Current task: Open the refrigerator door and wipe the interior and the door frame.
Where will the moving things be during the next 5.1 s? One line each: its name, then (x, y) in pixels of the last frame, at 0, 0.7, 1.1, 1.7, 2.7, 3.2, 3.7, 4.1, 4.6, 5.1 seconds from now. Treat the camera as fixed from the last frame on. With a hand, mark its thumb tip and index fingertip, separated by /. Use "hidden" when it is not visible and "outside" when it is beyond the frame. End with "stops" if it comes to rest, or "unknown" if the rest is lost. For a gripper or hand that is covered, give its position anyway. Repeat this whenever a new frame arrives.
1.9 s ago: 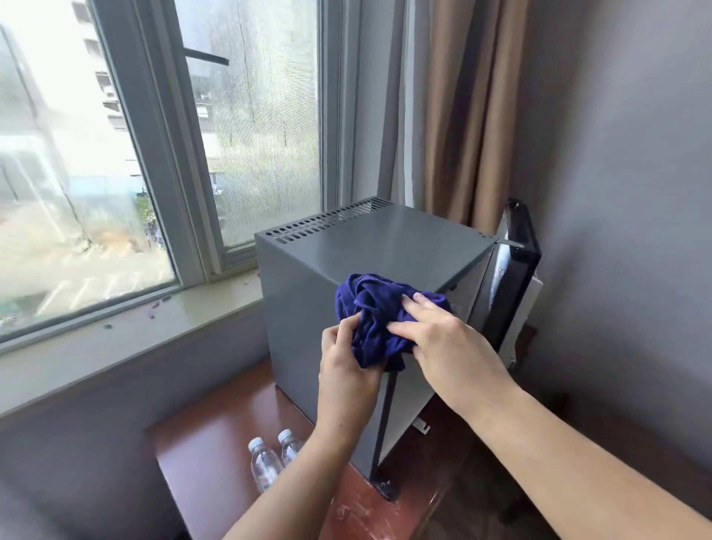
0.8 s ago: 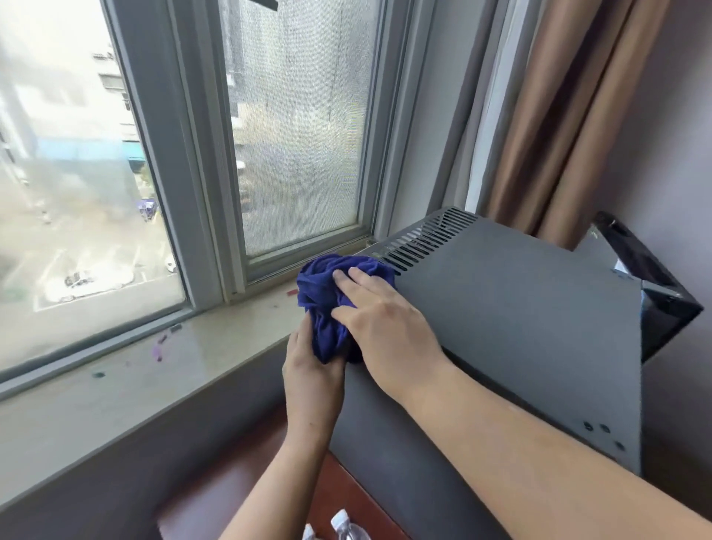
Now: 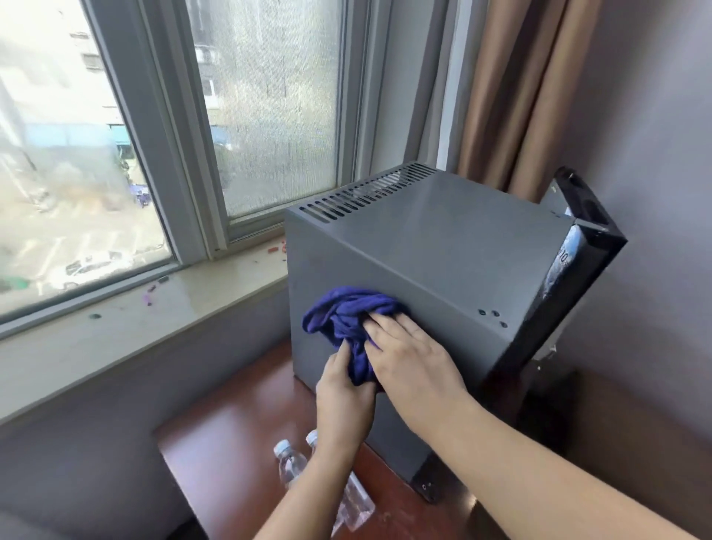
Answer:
blue cloth: (352, 325) (459, 374) (369, 327) (288, 289) (442, 453) (443, 424) (339, 371) (304, 358) (306, 379) (339, 401)
left hand: (372, 378)/(364, 342) (461, 438)/(457, 389) (379, 368)/(326, 307) (299, 325)/(287, 283) (455, 485)/(426, 433) (455, 459)/(442, 422) (343, 403)/(338, 372) (314, 381)/(298, 361) (316, 391)/(312, 380) (344, 403)/(351, 396)
right hand: (375, 350)/(357, 315) (512, 451)/(472, 413) (415, 366)/(376, 312) (317, 312)/(293, 275) (482, 471)/(446, 425) (479, 478)/(452, 433) (370, 415)/(351, 387) (333, 406)/(305, 383) (356, 453)/(349, 438) (407, 490)/(403, 482)

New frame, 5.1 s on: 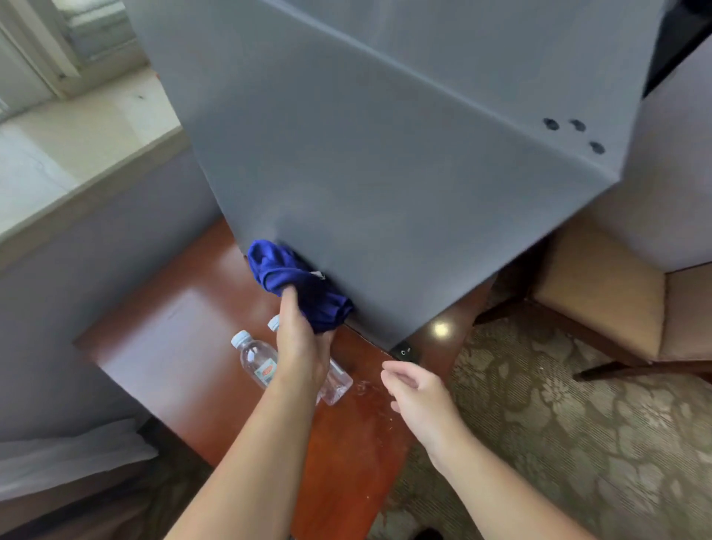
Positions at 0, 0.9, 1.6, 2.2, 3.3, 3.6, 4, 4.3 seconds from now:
blue cloth: (298, 285) (376, 347) (250, 262) (303, 263) (673, 286) (676, 223) (676, 162) outside
left hand: (305, 287)/(314, 277) (378, 350)/(380, 343) (264, 276)/(262, 266) (319, 273)/(316, 260) (662, 305)/(655, 280) (686, 218)/(640, 200) (700, 166)/(653, 150) outside/(700, 123)
right hand: (387, 372)/(382, 362) (440, 396)/(436, 384) (404, 382)/(400, 375) (484, 408)/(476, 400) (689, 277)/(648, 273) (673, 212)/(650, 213) (678, 179)/(662, 158) outside

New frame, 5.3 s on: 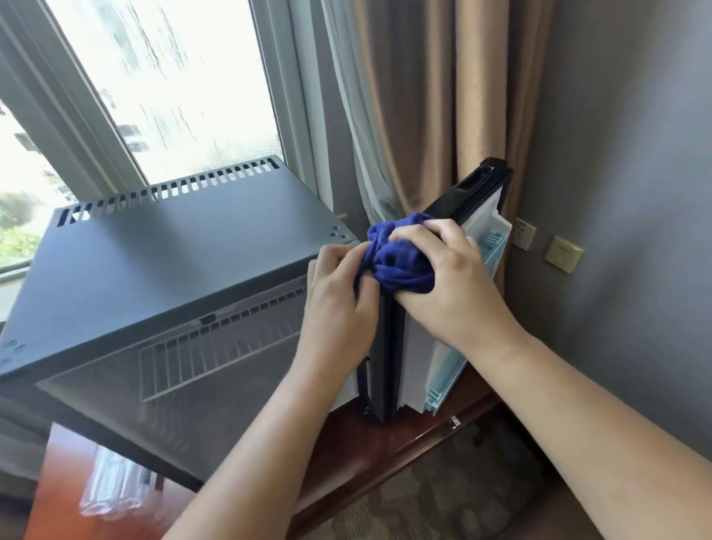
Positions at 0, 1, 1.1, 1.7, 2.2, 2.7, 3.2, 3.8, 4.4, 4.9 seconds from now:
blue cloth: (399, 257) (390, 336) (390, 336) (388, 272) (396, 282) (385, 388) (389, 347) (390, 422) (390, 402) (399, 343)
left hand: (366, 273)/(377, 246) (361, 346)/(366, 331) (361, 326)/(368, 323) (353, 237)/(364, 222) (369, 264)/(390, 254) (371, 373)/(372, 358) (383, 358)/(374, 323) (386, 430)/(386, 406) (384, 404)/(373, 383) (390, 340)/(371, 311)
right hand: (390, 284)/(387, 238) (396, 380)/(370, 353) (390, 372)/(365, 352) (397, 289)/(398, 225) (415, 312)/(390, 254) (416, 404)/(386, 348) (410, 367)/(395, 328) (412, 445)/(394, 409) (403, 419)/(396, 380) (406, 365)/(410, 313)

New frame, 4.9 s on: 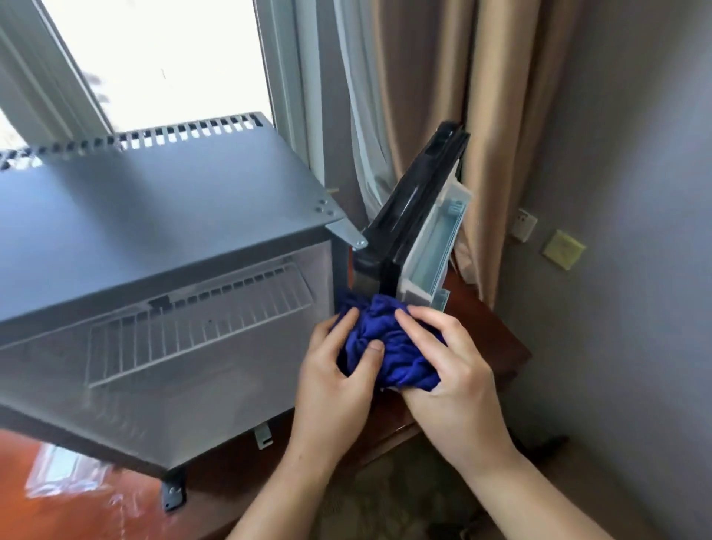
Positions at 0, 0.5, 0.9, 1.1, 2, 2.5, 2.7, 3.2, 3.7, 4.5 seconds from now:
blue cloth: (387, 342) (447, 257) (472, 163) (449, 165) (455, 127) (421, 183) (404, 208) (391, 270) (322, 465) (272, 394)
left hand: (378, 338)/(358, 302) (437, 242)/(415, 220) (482, 111)/(459, 98) (454, 152)/(437, 138) (446, 118)/(434, 129) (412, 172)/(412, 188) (399, 196)/(392, 210) (374, 277)/(373, 240) (322, 489)/(298, 420) (271, 408)/(238, 362)
right hand: (393, 368)/(403, 310) (456, 290)/(456, 225) (475, 181)/(479, 126) (456, 185)/(449, 137) (463, 138)/(450, 107) (434, 193)/(409, 155) (419, 218)/(398, 178) (384, 306)/(389, 247) (335, 491)/(332, 443) (307, 431)/(277, 359)

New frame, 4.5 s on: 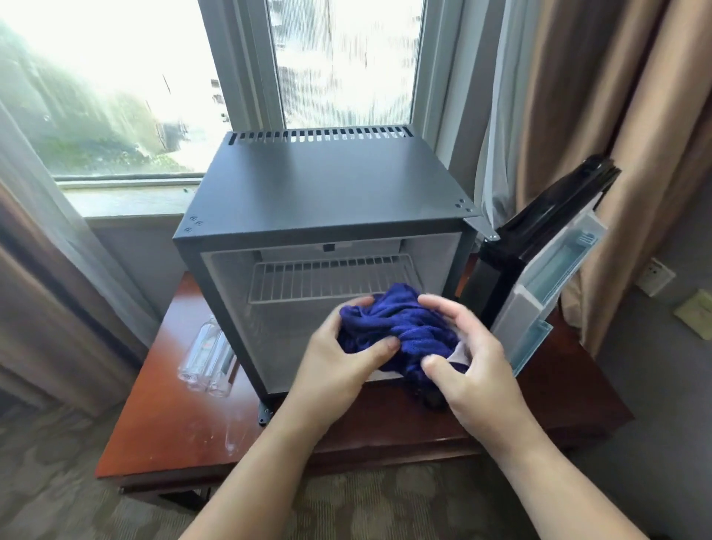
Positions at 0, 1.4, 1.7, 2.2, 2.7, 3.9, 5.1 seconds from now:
blue cloth: (402, 331) (241, 205) (333, 200) (433, 200) (382, 179) (301, 186) (251, 440)
left hand: (395, 344)/(376, 305) (216, 189)/(223, 170) (312, 189)/(320, 169) (427, 216)/(420, 176) (347, 177)/(358, 167) (275, 191)/(291, 167) (228, 456)/(237, 415)
right hand: (427, 362)/(417, 303) (236, 206)/(227, 171) (339, 210)/(334, 171) (443, 216)/(441, 175) (361, 178)/(368, 145) (303, 197)/(297, 162) (249, 454)/(255, 418)

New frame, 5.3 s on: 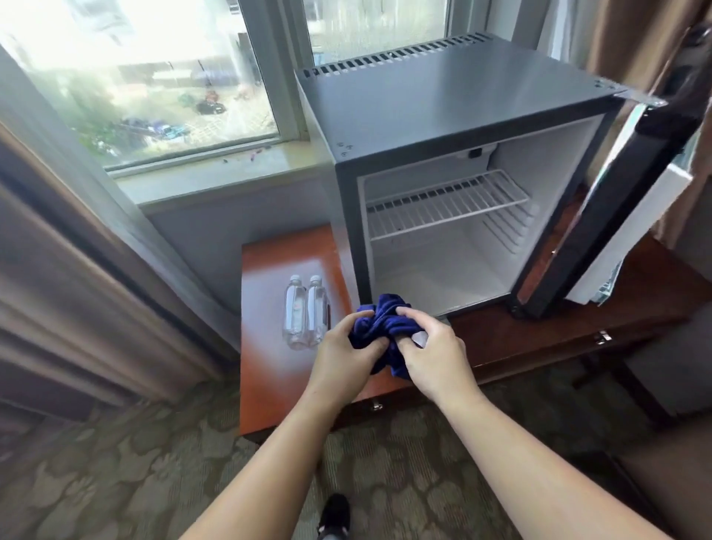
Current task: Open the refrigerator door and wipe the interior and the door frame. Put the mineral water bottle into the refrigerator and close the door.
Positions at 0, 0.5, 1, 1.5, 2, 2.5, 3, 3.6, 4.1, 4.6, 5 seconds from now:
blue cloth: (386, 331) (359, 218) (365, 218) (356, 253) (321, 175) (320, 150) (329, 230) (312, 245) stops
clear water bottle with white cap: (296, 314) (296, 314) (296, 314) (296, 314) (296, 314) (296, 314) (296, 314) (296, 314) (296, 314) (286, 322) (302, 339)
clear water bottle with white cap: (318, 312) (318, 312) (318, 312) (318, 312) (318, 312) (318, 312) (318, 312) (318, 312) (318, 312) (316, 311) (332, 322)
left hand: (381, 336)/(379, 311) (319, 213)/(319, 193) (328, 208)/(323, 192) (319, 233)/(327, 218) (282, 140)/(285, 130) (292, 130)/(291, 113) (312, 203)/(322, 197) (284, 244)/(299, 229) (309, 281)/(312, 274) (324, 283)/(319, 290) (330, 295)/(318, 305)
right hand: (396, 332)/(391, 304) (335, 203)/(341, 178) (346, 208)/(349, 184) (325, 242)/(329, 225) (281, 142)/(280, 125) (285, 160)/(290, 136) (297, 216)/(317, 210) (287, 286)/(309, 285) (266, 334)/(301, 321) (263, 330)/(301, 313) (280, 349)/(319, 335)

